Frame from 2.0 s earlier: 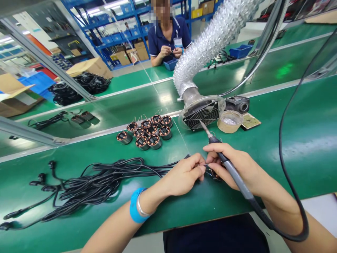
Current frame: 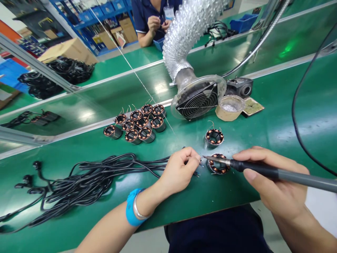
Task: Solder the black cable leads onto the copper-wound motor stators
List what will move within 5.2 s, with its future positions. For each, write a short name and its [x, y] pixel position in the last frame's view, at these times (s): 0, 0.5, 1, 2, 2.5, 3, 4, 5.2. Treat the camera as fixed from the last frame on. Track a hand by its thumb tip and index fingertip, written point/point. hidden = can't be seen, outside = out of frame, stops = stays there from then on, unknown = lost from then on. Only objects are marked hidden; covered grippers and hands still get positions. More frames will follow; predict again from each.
soldering iron: [274, 173] [271, 189] [278, 188] [233, 175] [243, 174] [292, 182] [286, 206] [280, 187]
black power cable: [157, 175] [157, 175] [157, 175] [157, 175] [158, 176] [160, 179] stops
left hand: [200, 156]/[197, 165] [200, 157]/[197, 166] [200, 156]/[197, 166] [200, 153]/[197, 164] [204, 157]/[198, 169] [202, 161]/[199, 171] [203, 162]/[200, 173] [205, 167]/[203, 174]
right hand: [244, 165]/[237, 160] [243, 180]/[235, 169] [249, 178]/[242, 167] [210, 157]/[201, 154] [218, 162]/[213, 156] [266, 174]/[253, 164] [255, 190]/[243, 184] [243, 164]/[244, 145]

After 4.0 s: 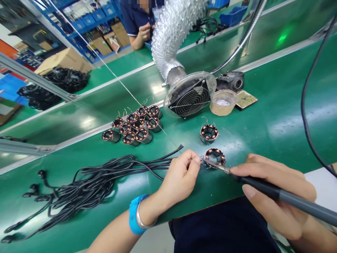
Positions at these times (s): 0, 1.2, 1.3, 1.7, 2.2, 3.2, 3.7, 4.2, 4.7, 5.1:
soldering iron: [274, 192] [269, 175] [248, 170] [236, 169] [236, 167] [234, 189] [239, 177] [255, 176] [284, 185] [279, 193]
left hand: [198, 158]/[197, 168] [201, 162]/[200, 169] [200, 165]/[201, 169] [196, 162]/[199, 164] [200, 161]/[197, 170] [207, 162]/[200, 175] [206, 158]/[195, 169] [207, 157]/[197, 167] [205, 157]/[196, 167] [203, 158]/[198, 168]
right hand: [246, 180]/[233, 174] [235, 156]/[234, 137] [220, 155]/[215, 143] [211, 163]/[208, 153] [211, 159]/[208, 145] [213, 169]/[202, 160] [214, 165]/[215, 152] [227, 161]/[224, 148] [252, 173]/[244, 167] [250, 180]/[240, 174]

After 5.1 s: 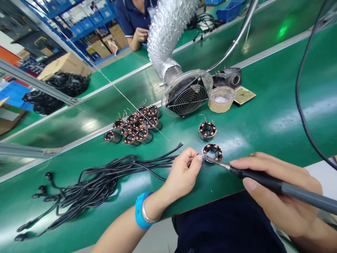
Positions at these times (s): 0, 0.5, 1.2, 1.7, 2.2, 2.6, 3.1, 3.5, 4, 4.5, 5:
soldering iron: [274, 185] [279, 203] [280, 195] [284, 160] [251, 163] [233, 168] [239, 172] [234, 161] [230, 160] [225, 158] [231, 167]
left hand: [202, 155]/[197, 165] [202, 155]/[197, 165] [202, 156]/[196, 166] [204, 155]/[197, 166] [207, 160]/[196, 160] [208, 158]/[200, 163] [209, 160]/[202, 165] [202, 158]/[199, 165] [200, 161]/[201, 167] stops
right hand: [246, 174]/[236, 168] [252, 185]/[239, 177] [257, 181]/[245, 174] [245, 143]/[240, 134] [221, 150]/[218, 144] [212, 157]/[207, 153] [215, 162]/[211, 160] [212, 158]/[208, 148] [212, 158]/[199, 149] [210, 157]/[199, 144] [210, 157]/[199, 156]

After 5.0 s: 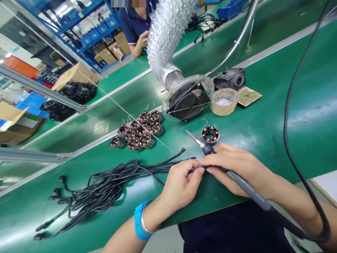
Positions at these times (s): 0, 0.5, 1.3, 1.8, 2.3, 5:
soldering iron: [234, 176] [239, 175] [236, 151] [235, 154] [236, 158] hidden
copper-wound motor stator: [215, 165] [217, 171] [227, 190] stops
copper-wound motor stator: [210, 135] [210, 135] [218, 150] [219, 151] [218, 151] hidden
black power cable: [160, 183] [167, 184] [180, 202] stops
left hand: [202, 167]/[204, 172] [203, 200]/[212, 168] [203, 147]/[201, 150] [209, 134]/[205, 149] [205, 164]/[200, 163] [150, 174]/[151, 174]
right hand: [212, 165]/[200, 164] [215, 166]/[208, 159] [219, 158]/[212, 140] [218, 158]/[214, 142] [219, 158]/[213, 144] unknown

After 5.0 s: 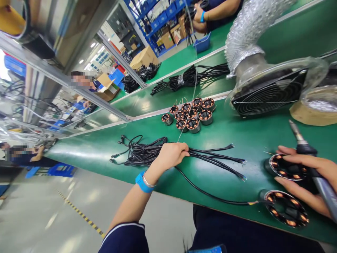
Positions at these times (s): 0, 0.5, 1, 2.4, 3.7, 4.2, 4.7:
black power cable: [203, 153] [150, 120] [235, 161] hidden hidden hidden [221, 151]
tied bundle of black cables: [184, 78] [184, 78] [184, 78] [169, 82] outside [106, 136] [113, 132]
thin solder wire: [196, 81] [186, 69] [190, 68] hidden hidden hidden [210, 86]
left hand: [188, 153]/[188, 154] [146, 129]/[145, 130] [209, 158]/[207, 157] [193, 83]/[197, 72] outside/[5, 86] [134, 124]/[132, 124] [151, 135]/[151, 125]

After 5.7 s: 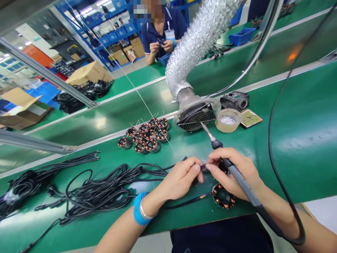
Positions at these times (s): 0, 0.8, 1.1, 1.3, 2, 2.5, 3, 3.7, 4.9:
soldering iron: [235, 173] [233, 175] [231, 177] [224, 183] [229, 169] [257, 173] [259, 170] [250, 170] [248, 196]
left hand: [201, 165]/[202, 174] [200, 162]/[202, 165] [199, 157]/[199, 165] [198, 157]/[195, 167] [203, 164]/[196, 173] [202, 161]/[198, 166] stops
right hand: [211, 163]/[211, 158] [207, 162]/[209, 155] [202, 166]/[207, 155] [201, 171]/[203, 162] [205, 162]/[200, 158] [228, 160]/[225, 140] [238, 162]/[231, 157] [231, 165]/[223, 159] [226, 181]/[216, 174]

